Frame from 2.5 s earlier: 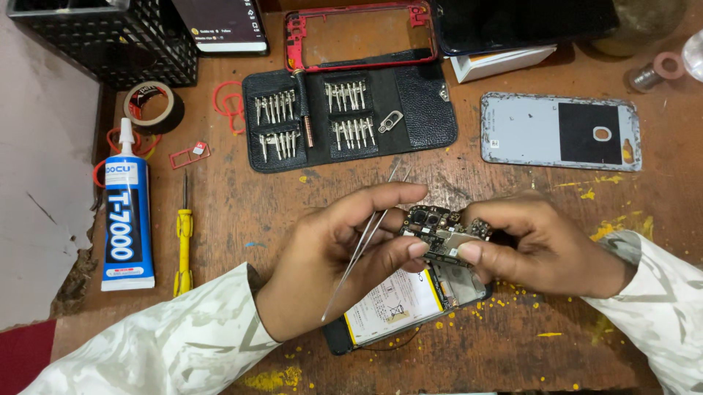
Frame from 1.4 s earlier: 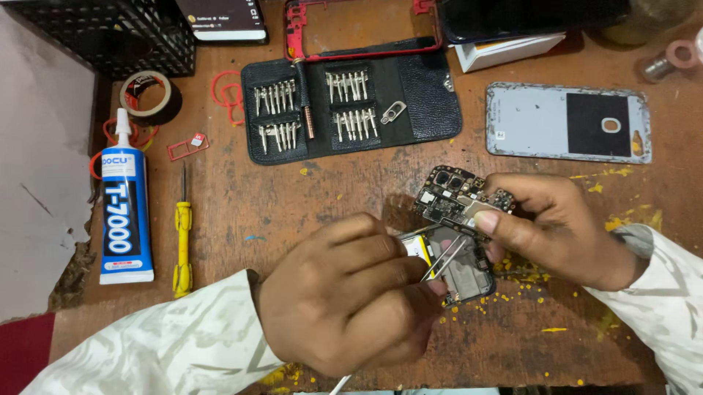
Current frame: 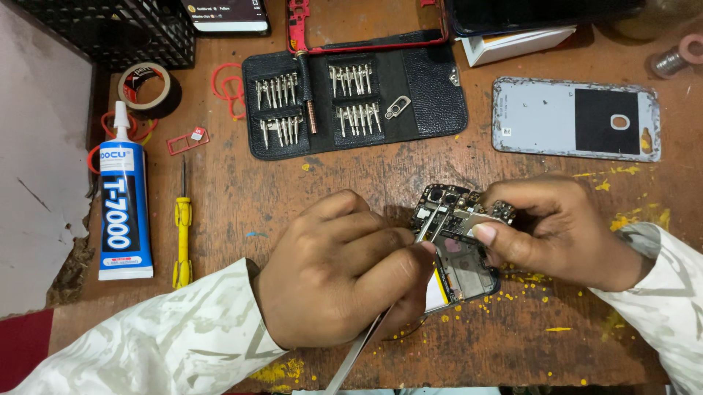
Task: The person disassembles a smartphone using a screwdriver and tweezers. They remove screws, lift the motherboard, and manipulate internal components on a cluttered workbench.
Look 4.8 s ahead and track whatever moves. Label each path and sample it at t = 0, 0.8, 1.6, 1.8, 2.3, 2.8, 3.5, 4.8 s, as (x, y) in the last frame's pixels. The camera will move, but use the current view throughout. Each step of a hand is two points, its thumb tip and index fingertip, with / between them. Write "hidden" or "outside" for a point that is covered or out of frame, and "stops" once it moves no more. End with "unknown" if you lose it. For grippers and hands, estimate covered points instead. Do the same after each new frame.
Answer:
metal tweezers: (387, 307) (359, 287) (336, 243) (339, 242) (339, 242) (340, 243) (345, 251) (345, 251)
phone motherboard: (461, 217) (467, 211) (450, 225) (448, 225) (447, 224) (446, 225) (444, 240) (462, 213)
left hand: (418, 274)/(424, 253) (404, 249)/(414, 211) (413, 238)/(422, 189) (410, 239)/(419, 190) (406, 236)/(420, 188) (407, 236)/(417, 178) (409, 253)/(425, 198) (409, 254)/(426, 173)
right hand: (483, 233)/(488, 243) (488, 231)/(490, 241) (475, 246)/(467, 196) (471, 246)/(461, 202) (472, 244)/(459, 199) (469, 243)/(458, 197) (462, 268)/(457, 238) (482, 254)/(479, 176)

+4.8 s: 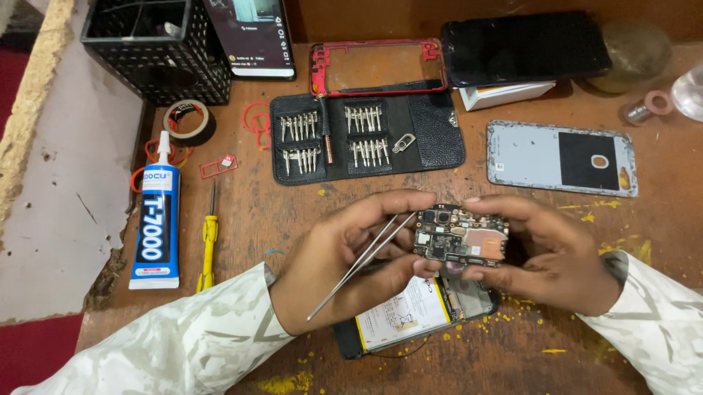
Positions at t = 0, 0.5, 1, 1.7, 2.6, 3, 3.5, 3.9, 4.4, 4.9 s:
metal tweezers: (358, 266) (354, 266) (350, 267) (348, 265) (350, 270) (349, 268) (373, 272) (378, 284) (380, 293) (373, 286)
phone motherboard: (460, 236) (463, 244) (467, 254) (464, 254) (460, 257) (460, 254) (464, 240) (463, 259) (461, 262) (466, 235)
left hand: (415, 270)/(429, 200) (403, 269)/(426, 207) (408, 259)/(429, 218) (406, 258)/(431, 217) (405, 262)/(427, 220) (404, 259)/(427, 220) (413, 246)/(410, 223) (416, 258)/(411, 232) stops
right hand: (479, 276)/(475, 205) (485, 295)/(481, 221) (485, 298)/(487, 234) (485, 298)/(482, 234) (476, 295)/(478, 235) (475, 293)/(477, 233) (473, 283)/(480, 223) (460, 293)/(481, 245) (465, 305)/(469, 244) (480, 264)/(481, 204)

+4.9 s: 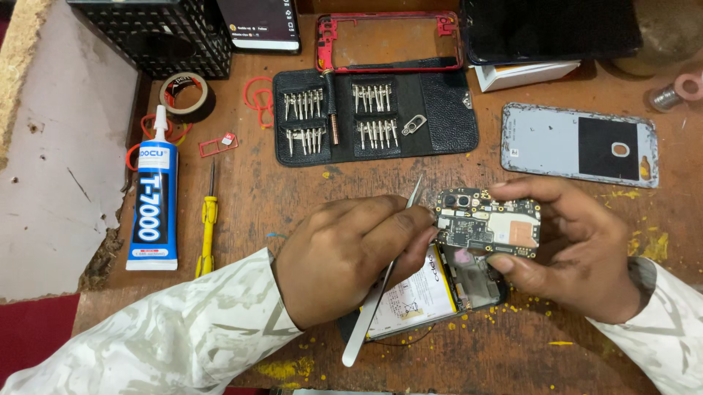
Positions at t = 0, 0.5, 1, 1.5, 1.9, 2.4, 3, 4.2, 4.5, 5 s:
metal tweezers: (386, 274) (383, 302) (379, 307) (379, 313) (377, 313) (379, 302) (381, 304) (380, 281) (377, 270) (380, 250)
phone motherboard: (487, 223) (505, 212) (505, 213) (503, 217) (505, 218) (501, 206) (497, 208) (484, 215) stops
left hand: (429, 246)/(427, 220) (418, 272)/(426, 239) (419, 285)/(431, 268) (431, 291)/(446, 275) (427, 286)/(436, 275) (400, 270)/(418, 251) (410, 272)/(426, 255) (425, 255)/(416, 234) (430, 245)/(420, 222) (442, 250)/(437, 178)
right hand: (497, 254)/(501, 191) (523, 232)/(501, 178) (524, 233)/(511, 169) (521, 240)/(507, 173) (521, 239)/(508, 173) (514, 230)/(508, 165) (512, 237)/(506, 168) (496, 242)/(491, 179) (498, 241)/(496, 178) (492, 244)/(493, 181)

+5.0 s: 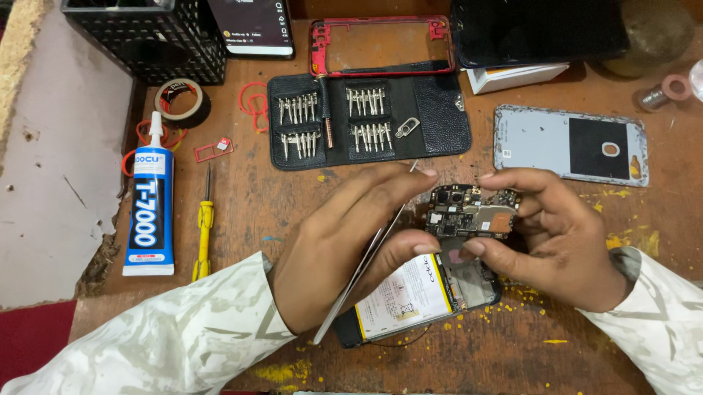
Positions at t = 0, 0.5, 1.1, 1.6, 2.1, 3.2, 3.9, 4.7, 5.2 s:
metal tweezers: (369, 255) (363, 272) (369, 282) (356, 263) (355, 265) (356, 261) (358, 264) stops
phone motherboard: (472, 212) (469, 233) (464, 237) (460, 226) (455, 224) (453, 227) (451, 231) stops
left hand: (431, 253)/(424, 181) (431, 251)/(422, 228) (424, 256)/(419, 232) (423, 237)/(412, 215) (424, 245)/(422, 218) (428, 252)/(423, 221) (429, 258)/(423, 229) stops
right hand: (483, 245)/(483, 182) (473, 259)/(465, 219) (479, 256)/(472, 234) (480, 250)/(475, 218) (484, 239)/(478, 217) (480, 242)/(475, 220) stops

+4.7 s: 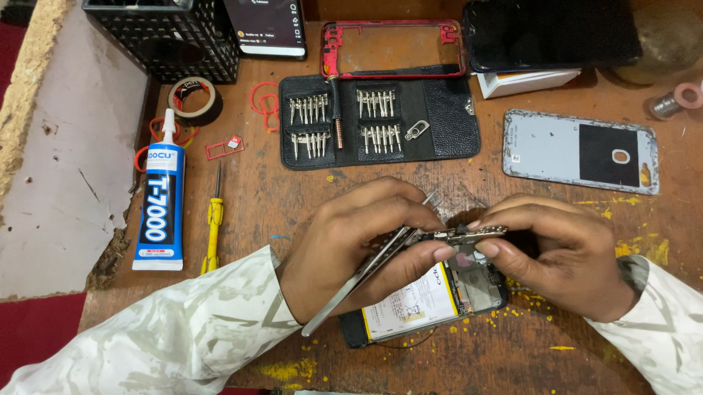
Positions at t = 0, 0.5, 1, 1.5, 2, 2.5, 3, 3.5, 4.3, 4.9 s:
metal tweezers: (369, 266) (370, 265) (368, 266) (365, 260) (365, 260) (366, 261) (365, 263) (363, 263) (363, 260) (344, 245)
left hand: (442, 259)/(435, 229) (440, 257)/(434, 231) (439, 258)/(433, 238) (435, 248)/(427, 230) (434, 249)/(426, 229) (435, 249)/(427, 230) (434, 251)/(426, 231) (434, 251)/(428, 233) (437, 248)/(431, 231) (425, 222)/(425, 223)
right hand: (488, 250)/(482, 226) (487, 249)/(481, 226) (484, 255)/(480, 219) (487, 257)/(485, 211) (480, 271)/(483, 216) (478, 268)/(481, 217) (477, 267)/(479, 218) (477, 269)/(478, 217) (480, 262)/(480, 214) (475, 267)/(478, 204)

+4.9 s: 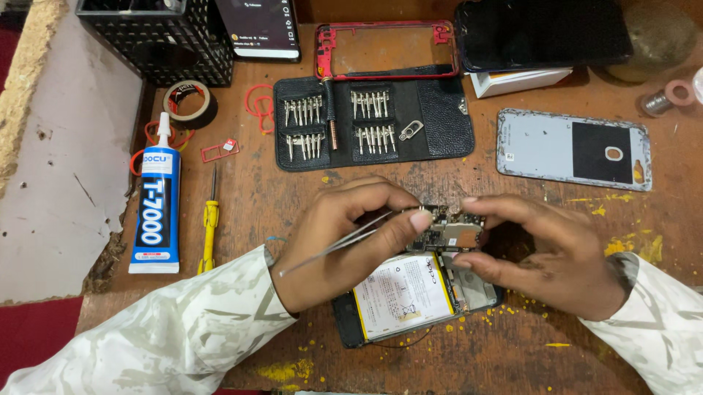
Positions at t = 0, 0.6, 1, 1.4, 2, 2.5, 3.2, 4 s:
metal tweezers: (338, 244) (324, 242) (378, 263) (389, 294) (389, 300) (379, 281) (378, 267) (383, 267)
phone motherboard: (444, 228) (464, 178) (459, 181) (452, 189) (449, 194) stops
opened phone body with battery: (414, 294) (414, 294) (414, 294) (424, 282) (422, 290) (426, 277) (426, 269) (424, 271)
left hand: (418, 220)/(418, 221) (401, 195)/(404, 171) (425, 291)/(388, 248) (415, 351)/(390, 272) (378, 315)/(421, 276) (364, 285)/(400, 254) (375, 271)/(404, 245) (377, 276)/(401, 251)
right hand: (469, 265)/(471, 203) (483, 218)/(492, 158) (480, 219)/(480, 180) (473, 231)/(476, 207) (474, 305)/(467, 265) (461, 306)/(454, 267) (463, 296)/(448, 262) (452, 323)/(439, 284)

